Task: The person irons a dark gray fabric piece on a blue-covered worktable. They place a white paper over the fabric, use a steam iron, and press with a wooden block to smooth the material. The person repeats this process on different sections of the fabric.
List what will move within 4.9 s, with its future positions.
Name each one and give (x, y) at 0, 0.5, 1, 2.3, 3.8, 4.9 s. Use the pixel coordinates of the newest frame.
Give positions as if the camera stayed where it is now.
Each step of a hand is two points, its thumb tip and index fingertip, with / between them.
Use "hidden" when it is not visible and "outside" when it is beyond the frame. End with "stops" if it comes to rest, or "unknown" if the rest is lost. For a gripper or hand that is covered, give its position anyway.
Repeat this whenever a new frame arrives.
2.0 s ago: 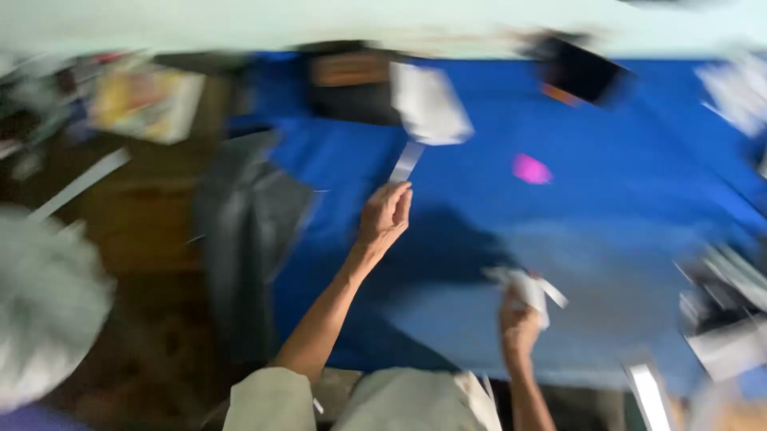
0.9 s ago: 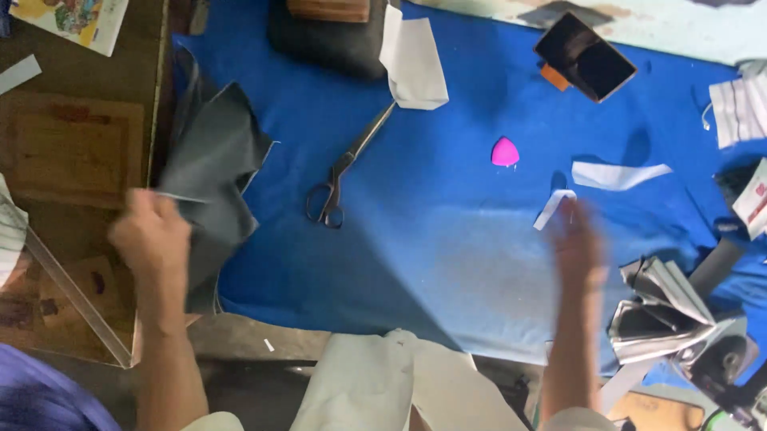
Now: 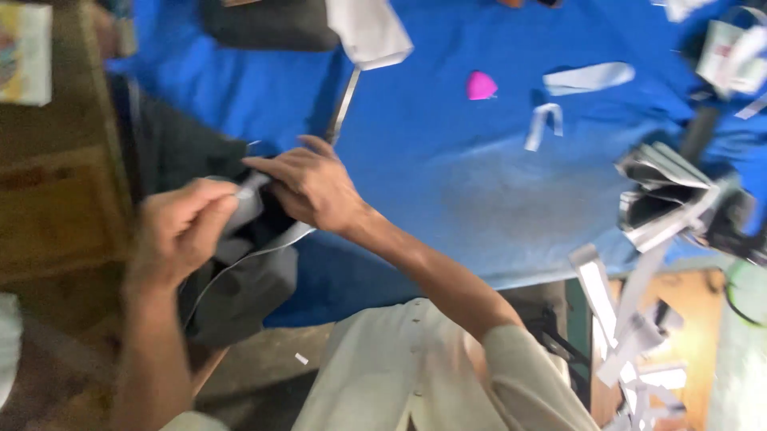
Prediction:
dark gray fabric piece: (222, 227) (325, 184) (325, 232) (316, 248) stops
narrow white strip: (541, 120) (541, 120) (541, 120) (577, 136) (468, 207) (461, 206)
left hand: (229, 201)/(237, 203) (265, 210)/(272, 193) (304, 285)/(316, 265) (555, 144)/(551, 148) (441, 196)/(442, 191) (437, 209)/(438, 199)
right hand: (271, 181)/(247, 158) (497, 165)/(504, 158) (465, 265)/(466, 252) (577, 197)/(550, 193) (493, 213)/(499, 221) (495, 211)/(503, 221)

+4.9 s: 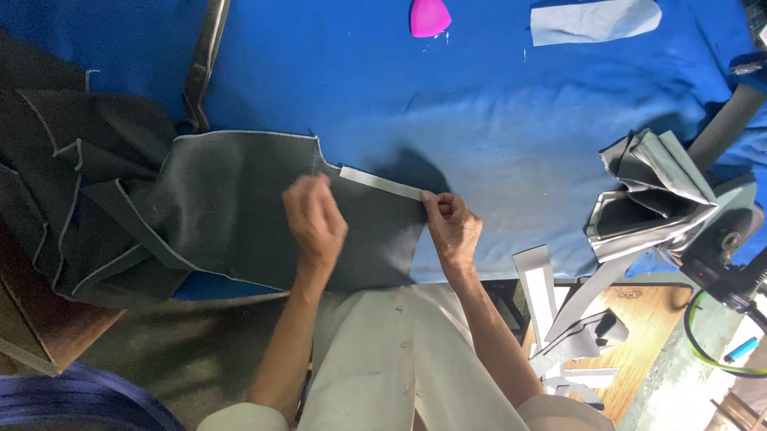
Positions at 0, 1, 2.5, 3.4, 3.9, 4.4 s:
steam iron: (725, 245) (725, 245) (452, 236) (479, 255) (548, 207) (555, 201)
white pressing paper: outside outside outside outside outside (285, 54)
left hand: (333, 192)/(335, 179) (410, 216)/(410, 190) (404, 216)/(407, 192) (325, 165)/(336, 159) outside (208, 41)/(232, 4)
right hand: (425, 193)/(434, 206) (766, 228)/outside (443, 263)/(470, 260) (476, 246)/(494, 260) (557, 207)/(563, 211) (523, 224)/(590, 207)

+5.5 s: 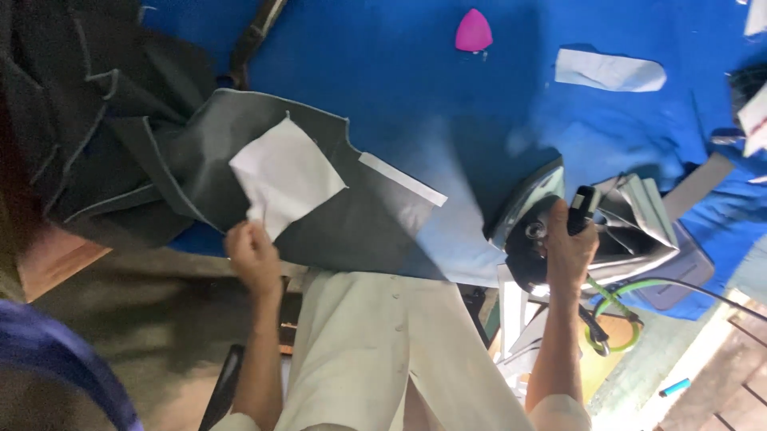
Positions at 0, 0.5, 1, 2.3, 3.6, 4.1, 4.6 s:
steam iron: (542, 227) (556, 236) (544, 259) (390, 176) stops
white pressing paper: (285, 177) (419, 222) (457, 191) (442, 153) stops
left hand: (258, 224)/(261, 228) (447, 264)/(460, 259) (409, 175)/(411, 166) (301, 14)/outside unknown
right hand: (564, 199)/(557, 226) (575, 210)/(573, 235) (540, 254)/(560, 254) (351, 196)/(392, 198) (362, 199)/(380, 193) (368, 204)/(381, 186) (372, 197)/(382, 189)

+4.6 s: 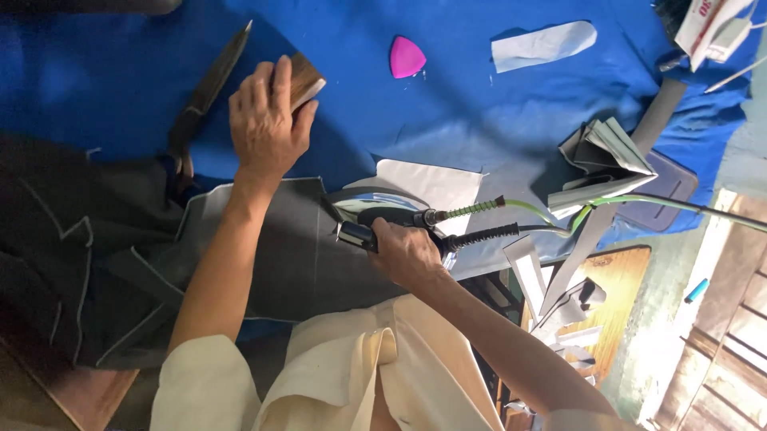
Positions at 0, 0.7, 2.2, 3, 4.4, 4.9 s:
steam iron: (383, 221) (407, 231) (388, 222) (384, 220) (384, 215) (402, 246)
right hand: (373, 245)/(380, 236) (381, 277)/(412, 253) (352, 260)/(388, 244) (352, 259)/(388, 243) (355, 246)/(390, 233) (379, 288)/(407, 268)

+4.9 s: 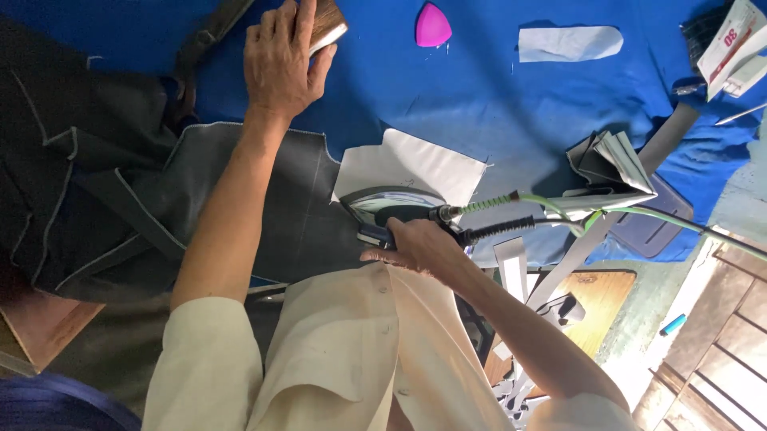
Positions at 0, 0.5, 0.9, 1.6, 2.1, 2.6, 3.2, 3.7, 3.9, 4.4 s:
steam iron: (395, 218) (386, 194) (364, 186) (414, 206) (377, 196) (405, 204) (402, 204) (362, 186) (378, 190) (443, 208)
wooden block: (316, 29) (316, 27) (315, 28) (317, 28) (316, 31) (319, 30) (307, 38) (311, 33) (312, 37) (333, 179)
left hand: (335, 42)/outside (333, 41)/outside (337, 45)/outside (332, 41)/outside (335, 42)/outside (334, 41)/outside (331, 49)/outside (343, 44)/outside (342, 57)/(321, 7) (364, 194)/(374, 165)
right hand: (365, 255)/(396, 242) (348, 230)/(384, 219) (325, 213)/(367, 210) (384, 238)/(416, 225) (336, 227)/(379, 218) (372, 240)/(409, 224) (368, 229)/(401, 227) (319, 214)/(365, 215) (335, 221)/(376, 220) (417, 231)/(445, 235)

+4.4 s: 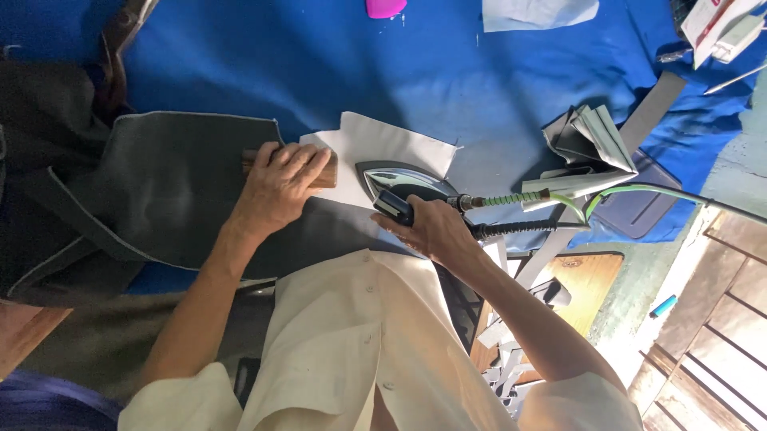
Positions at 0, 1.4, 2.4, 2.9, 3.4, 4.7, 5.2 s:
dark gray fabric piece: (168, 192) (168, 192) (168, 192) (168, 192) (168, 192) (203, 147) (201, 163)
narrow white strip: hidden hidden hidden (356, 173) (356, 173) (351, 81) (359, 122)
steam iron: (410, 195) (637, 241) (632, 226) stops
white pressing paper: (383, 150) (383, 150) (383, 150) (368, 138) outside outside hidden
wooden block: (291, 168) (390, 183) (306, 51) stops
bundle of folded gray and white fabric pieces: (585, 153) (585, 153) (601, 160) (613, 38) stops
left hand: (324, 183)/(331, 151) (394, 195)/(424, 186) (436, 211)/(419, 191) (342, 130)/(332, 144) unknown
right hand: (380, 220)/(413, 223) (689, 212)/(653, 238) (592, 170)/(644, 155) (594, 112)/(665, 102) (410, 183)/(410, 176) (653, 185)/(721, 223) (696, 214)/(662, 231)

